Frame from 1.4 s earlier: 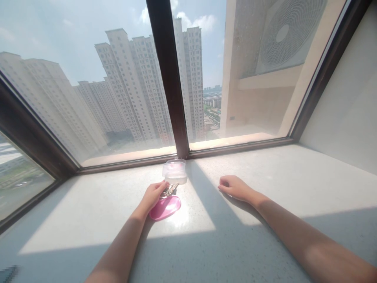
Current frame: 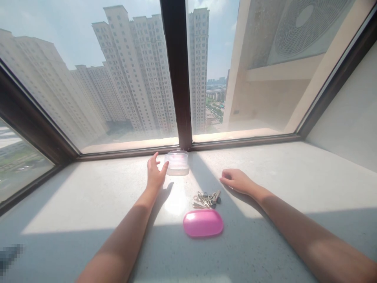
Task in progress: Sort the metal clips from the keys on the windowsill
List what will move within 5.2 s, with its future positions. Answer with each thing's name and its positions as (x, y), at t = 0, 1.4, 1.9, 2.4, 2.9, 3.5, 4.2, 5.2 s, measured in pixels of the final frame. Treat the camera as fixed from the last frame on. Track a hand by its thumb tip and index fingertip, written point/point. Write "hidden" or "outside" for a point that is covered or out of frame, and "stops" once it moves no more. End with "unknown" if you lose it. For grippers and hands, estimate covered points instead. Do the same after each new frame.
pink oval lid: (203, 223) (203, 223) (203, 223) (203, 223) (204, 226) (178, 207) (173, 205) (173, 205)
clear plastic container: (177, 163) (177, 163) (179, 162) (200, 168) stops
left hand: (167, 163)/(159, 153) (189, 184)/(190, 181) (178, 156)/(174, 154) (196, 162)/(190, 155) (193, 250)/(196, 255) (178, 215)/(180, 218) (201, 197)/(207, 196) (200, 188)/(195, 180)
right hand: (222, 179)/(226, 182) (215, 204)/(203, 203) (219, 199)/(205, 193) (218, 201)/(205, 196) (216, 197)/(206, 194) (210, 212)/(212, 204) (210, 192)/(212, 194) (214, 195)/(209, 193)

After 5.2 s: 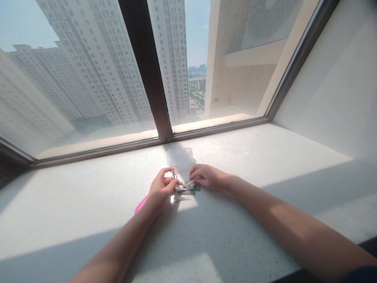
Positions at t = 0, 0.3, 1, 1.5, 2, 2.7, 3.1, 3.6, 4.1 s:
bow-shaped metal clip: (174, 177) (172, 176) (175, 179) (179, 175) (172, 175) (172, 170) (175, 172) (170, 170) (175, 173)
bow-shaped metal clip: (190, 182) (192, 183) (189, 176) (192, 165) (192, 168) (190, 169) (196, 163) (190, 172) (191, 173)
left hand: (180, 179)/(175, 171) (179, 178)/(172, 175) (173, 182)/(173, 181) (176, 180)/(177, 181) (178, 182)/(179, 185) (176, 177)/(174, 181) (180, 178)/(177, 184) (176, 176)/(176, 177) (181, 181)/(177, 183)
right hand: (195, 182)/(190, 182) (196, 184)/(193, 183) (190, 176)/(188, 176) (192, 175)/(191, 172) (196, 180)/(188, 175) (187, 175)/(186, 173) (194, 167)/(196, 170) (187, 179)/(190, 180) (191, 180)/(189, 178)

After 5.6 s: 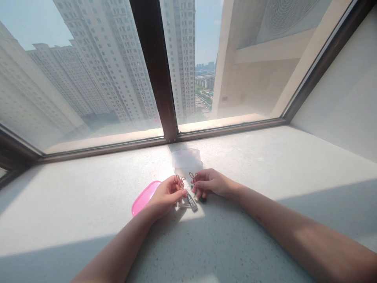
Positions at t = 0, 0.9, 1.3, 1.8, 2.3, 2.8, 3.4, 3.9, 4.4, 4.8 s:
right hand: (193, 185)/(193, 185) (195, 191)/(189, 185) stops

